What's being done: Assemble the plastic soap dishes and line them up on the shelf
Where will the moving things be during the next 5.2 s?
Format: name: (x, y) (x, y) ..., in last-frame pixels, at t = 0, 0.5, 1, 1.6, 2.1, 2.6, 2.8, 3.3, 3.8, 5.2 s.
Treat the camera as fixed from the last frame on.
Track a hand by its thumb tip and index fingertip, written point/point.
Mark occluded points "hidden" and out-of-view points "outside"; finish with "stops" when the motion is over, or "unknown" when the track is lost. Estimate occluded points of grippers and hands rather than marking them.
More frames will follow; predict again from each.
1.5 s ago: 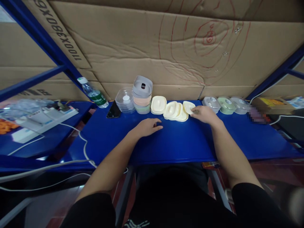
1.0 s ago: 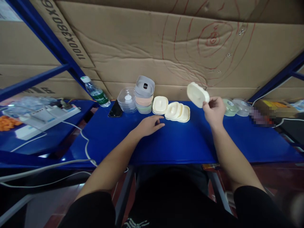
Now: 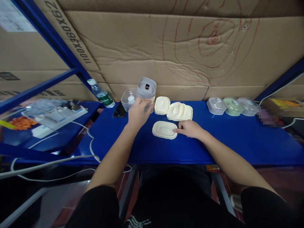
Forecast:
gray slotted soap tray: (146, 87) (147, 84) (158, 93) (166, 121) (165, 127) (165, 128) (165, 127) (166, 126) (165, 125) (163, 128)
left hand: (153, 107)/(151, 102) (146, 96)/(144, 93) (147, 104)/(146, 107) (155, 112)/(159, 118) (160, 124)/(155, 128) (160, 126)/(156, 125) (160, 127)/(157, 125) (160, 125)/(158, 124) (160, 121)/(156, 124) (134, 103)/(132, 101)
right hand: (174, 131)/(182, 132) (174, 131)/(178, 128) (179, 117)/(183, 104) (175, 125)/(175, 116) (172, 129)/(171, 126) (173, 139)/(171, 120) (172, 138)/(171, 119) (173, 138)/(172, 119) (172, 136)/(172, 118) (171, 139)/(171, 120)

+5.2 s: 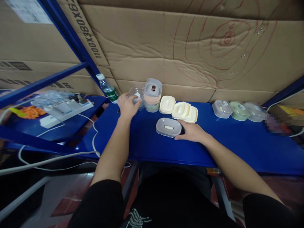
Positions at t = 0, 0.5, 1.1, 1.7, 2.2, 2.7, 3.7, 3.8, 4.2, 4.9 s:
gray slotted soap tray: (169, 127) (169, 127) (169, 127) (169, 127) (169, 127) (167, 127) (211, 130) (224, 131) (217, 119) (205, 106)
clear soap dish lid: (136, 97) (135, 95) (115, 74) (167, 117) (165, 123) (164, 124) (211, 127) (225, 128) (218, 117) (206, 104)
left hand: (140, 100)/(137, 98) (136, 97)/(135, 96) (109, 87)/(114, 90) (164, 108)/(165, 112) (163, 115)/(161, 120) (164, 118)/(158, 124) (168, 118)/(166, 118) (168, 119)/(166, 117) (169, 121)/(168, 118) (167, 122)/(167, 118)
right hand: (175, 139)/(175, 120) (175, 139)/(175, 120) (176, 138)/(177, 117) (176, 130)/(178, 110) (175, 136)/(174, 119) (175, 137)/(172, 119) (214, 142)/(208, 129) (225, 140)/(220, 128) (213, 125)/(209, 114) (196, 113)/(196, 109)

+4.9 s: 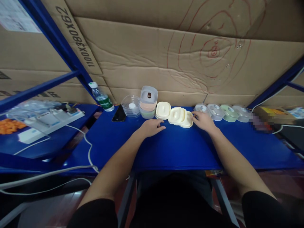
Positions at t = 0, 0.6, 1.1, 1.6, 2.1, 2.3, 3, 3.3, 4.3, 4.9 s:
cream soap dish base: (188, 120) (192, 115) (199, 110) (193, 111) (178, 124) (177, 128) (167, 138) stops
gray slotted soap tray: (149, 95) (149, 95) (149, 95) (149, 95) (149, 95) (149, 95) (149, 95) (149, 95) (146, 87) (183, 118)
left hand: (165, 127)/(164, 123) (166, 129)/(165, 124) (167, 130)/(166, 125) (167, 130)/(166, 125) (168, 126)/(170, 115) (167, 126)/(169, 125) (164, 131)/(163, 131) (158, 115)/(157, 112) (145, 102)/(143, 102) (169, 121)/(166, 126)
right hand: (191, 117)/(191, 113) (198, 117)/(197, 108) (204, 115)/(202, 108) (199, 116)/(196, 111) (185, 125)/(186, 123) (181, 131)/(180, 127) (180, 128)/(178, 124) (180, 130)/(178, 125) (179, 132)/(177, 127) (190, 117)/(188, 114)

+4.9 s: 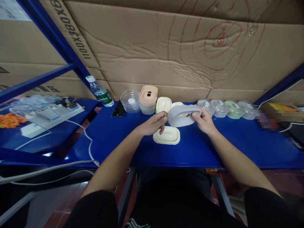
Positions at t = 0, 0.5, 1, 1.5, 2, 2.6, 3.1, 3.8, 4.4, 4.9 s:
gray slotted soap tray: (184, 115) (170, 125) (165, 133) (166, 130) (166, 131) (166, 131) (165, 127) stops
clear soap dish lid: (131, 101) (131, 101) (131, 101) (131, 101) (131, 101) (131, 101) (131, 101) (127, 96) (167, 109) (166, 122)
left hand: (169, 118)/(165, 123) (163, 122)/(161, 125) (160, 127)/(155, 132) (161, 124)/(155, 128) (162, 126)/(155, 129) (162, 128)/(156, 125) (143, 102)/(140, 106) (129, 100)/(125, 99) (150, 105)/(153, 113) (159, 113)/(160, 118)
right hand: (192, 113)/(189, 110) (177, 124)/(175, 118) (176, 145)/(170, 127) (176, 140)/(173, 130) (177, 140)/(172, 123) (176, 140)/(171, 125) (173, 136)/(171, 120) (174, 136)/(173, 120) (179, 125)/(186, 100) (175, 131)/(177, 115)

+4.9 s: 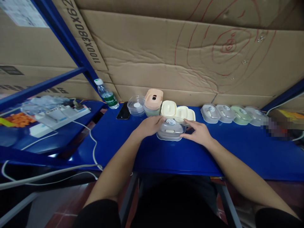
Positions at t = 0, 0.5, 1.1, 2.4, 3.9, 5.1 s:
gray slotted soap tray: (170, 132) (170, 132) (170, 132) (246, 139) (267, 137) (267, 137)
clear soap dish lid: (171, 126) (169, 129) (170, 129) (248, 136) (268, 134) (268, 134)
cream soap dish base: (182, 113) (182, 113) (182, 113) (182, 113) (183, 117) (174, 133)
right hand: (180, 135)/(182, 119) (178, 140)/(177, 120) (178, 141)/(177, 123) (243, 146)/(253, 134) (183, 126)/(184, 114) (185, 137)/(182, 138)

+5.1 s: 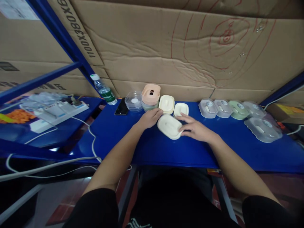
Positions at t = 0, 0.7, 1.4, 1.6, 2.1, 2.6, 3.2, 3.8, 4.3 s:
cream soap dish base: (170, 127) (167, 135) stops
pink slotted soap tray: (151, 93) (152, 93) (151, 85) (166, 90) (181, 117) (173, 126) (170, 130) stops
left hand: (164, 113)/(164, 115) (157, 104)/(154, 96) (148, 98)/(146, 98) (155, 102)/(154, 104) (165, 113)/(160, 121) (166, 119)/(163, 122) (162, 129)/(159, 129) (141, 100)/(140, 99) (136, 105)/(137, 106)
right hand: (182, 131)/(179, 132) (184, 127)/(175, 126) (183, 125)/(176, 119) (184, 122)/(184, 107) (185, 124)/(198, 103) (178, 139)/(179, 121) (177, 144)/(179, 127) (176, 141)/(176, 119) (177, 131)/(178, 118)

